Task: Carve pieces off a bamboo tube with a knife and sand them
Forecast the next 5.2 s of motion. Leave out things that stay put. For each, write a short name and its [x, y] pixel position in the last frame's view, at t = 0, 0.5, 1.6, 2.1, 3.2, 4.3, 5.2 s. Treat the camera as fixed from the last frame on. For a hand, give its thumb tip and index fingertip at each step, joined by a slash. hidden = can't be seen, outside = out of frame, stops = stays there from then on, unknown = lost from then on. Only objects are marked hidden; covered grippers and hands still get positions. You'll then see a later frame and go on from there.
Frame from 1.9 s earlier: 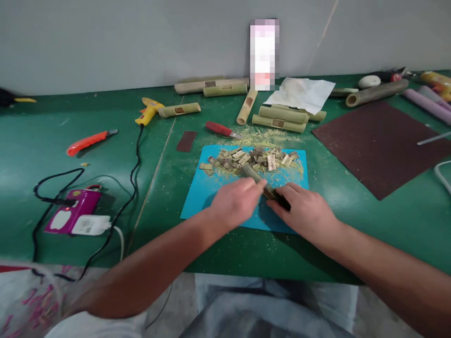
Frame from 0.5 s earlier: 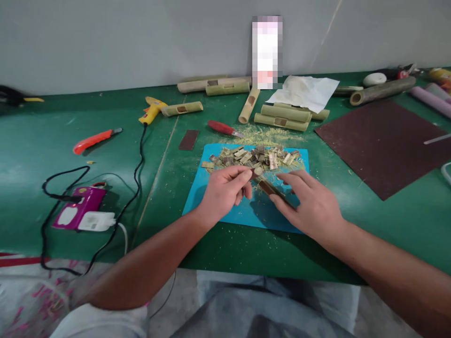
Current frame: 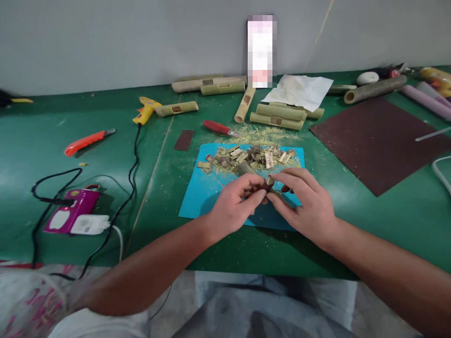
green bamboo tube with a cut notch: [264, 187] [264, 187] [268, 191] [269, 191] [266, 189] [269, 192] [281, 187]
small folded piece of brown sandpaper: [265, 185] [264, 190] [232, 169] [239, 170] [234, 159] [239, 169] [234, 172]
left hand: [266, 191]/[266, 189] [263, 192]/[263, 191] [239, 168]/[242, 166] [244, 170]/[245, 167] [233, 157]/[237, 158] [244, 171]/[245, 169] [244, 175]/[244, 170]
right hand: [272, 192]/[271, 178] [273, 193]/[267, 190] [269, 196]/[271, 181] [269, 199]/[270, 189] [269, 199]/[272, 194] [270, 199]/[272, 194] [290, 190]/[285, 183]

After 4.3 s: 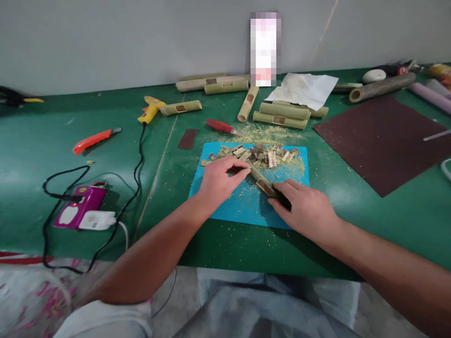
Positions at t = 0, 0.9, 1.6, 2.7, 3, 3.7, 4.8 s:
green bamboo tube with a cut notch: [271, 191] [284, 186] stops
small folded piece of brown sandpaper: [241, 168] [236, 171] [244, 192] [244, 193] [244, 194] [256, 191] [242, 194]
left hand: [247, 169]/[248, 168] [247, 173]/[247, 169] [247, 193]/[253, 191] [251, 194]/[253, 195] [250, 194]/[251, 196] [252, 194]/[248, 199] [249, 191]/[253, 194]
right hand: [272, 198]/[274, 193] [293, 189]/[287, 182] [266, 193]/[267, 185] stops

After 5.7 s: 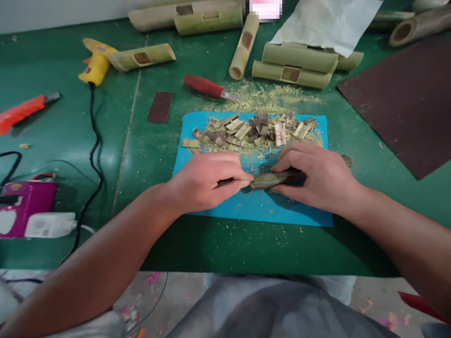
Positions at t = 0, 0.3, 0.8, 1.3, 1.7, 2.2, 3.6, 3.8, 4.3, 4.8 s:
green bamboo tube with a cut notch: [296, 175] [295, 176] [298, 175] [299, 175] [283, 164] [282, 168] stops
small folded piece of brown sandpaper: [244, 182] [243, 183] [243, 186] [244, 181] [235, 138] [248, 136] [252, 147] [261, 153] [252, 153] [238, 125]
left hand: [253, 177]/[257, 182] [253, 177]/[253, 184] [249, 184]/[253, 184] [252, 177]/[257, 173] [232, 136]/[238, 139] [251, 135]/[257, 132] [256, 155]/[260, 150] [259, 157]/[262, 151] [258, 152]/[257, 143] [236, 126]/[240, 134]
right hand: [275, 183]/[278, 174] [276, 183]/[277, 174] [279, 186]/[278, 170] [300, 179]/[301, 173] [285, 172]/[287, 166] [278, 173]/[278, 153] [278, 173]/[273, 156] [279, 172]/[275, 155] [280, 174]/[276, 156] [282, 174]/[279, 158]

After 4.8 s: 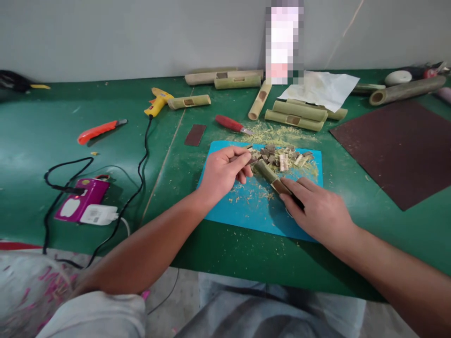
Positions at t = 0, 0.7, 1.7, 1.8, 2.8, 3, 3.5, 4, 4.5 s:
small folded piece of brown sandpaper: [252, 155] [254, 160] [252, 163] [252, 163] [282, 190] [282, 192] [282, 193] [284, 195] [252, 167]
left hand: [250, 155]/[252, 161] [251, 160]/[256, 159] [256, 167]/[260, 160] [256, 167]/[260, 160] [280, 194]/[284, 187] [279, 192]/[281, 192] [280, 195]/[281, 196] [280, 195]/[280, 197] [255, 167]/[260, 168]
right hand: [282, 194]/[281, 181] [283, 194]/[281, 182] [281, 197]/[281, 183] [281, 197]/[281, 183] [289, 193]/[286, 197] [287, 195]/[285, 199] [284, 198]/[285, 202] [287, 198]/[287, 207] [282, 203]/[282, 192]

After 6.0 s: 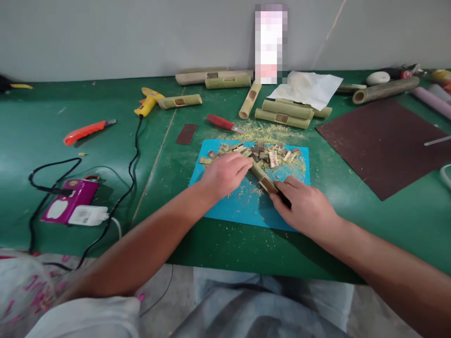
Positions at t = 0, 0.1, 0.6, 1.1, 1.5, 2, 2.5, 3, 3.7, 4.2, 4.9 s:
small folded piece of brown sandpaper: [249, 164] [259, 173] [259, 174] [255, 171] [259, 174] [255, 174] [248, 161] [251, 164] [260, 174] [254, 166] [249, 163]

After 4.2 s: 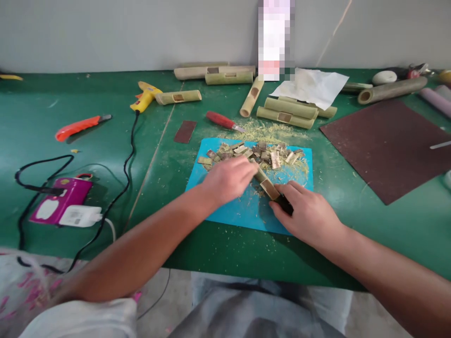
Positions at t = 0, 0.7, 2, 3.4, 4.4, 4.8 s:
small folded piece of brown sandpaper: [255, 166] [251, 163] [278, 189] [279, 200] [234, 150] [239, 163]
left hand: [257, 172]/[259, 173] [256, 171]/[258, 170] [277, 190]/[279, 188] [278, 204]/[279, 200] [236, 152]/[233, 152] [244, 163]/[243, 163]
right hand: [275, 201]/[275, 194] [274, 201]/[274, 194] [286, 189]/[286, 193] [281, 203]/[280, 200] [269, 206]/[274, 187] [274, 203]/[274, 191]

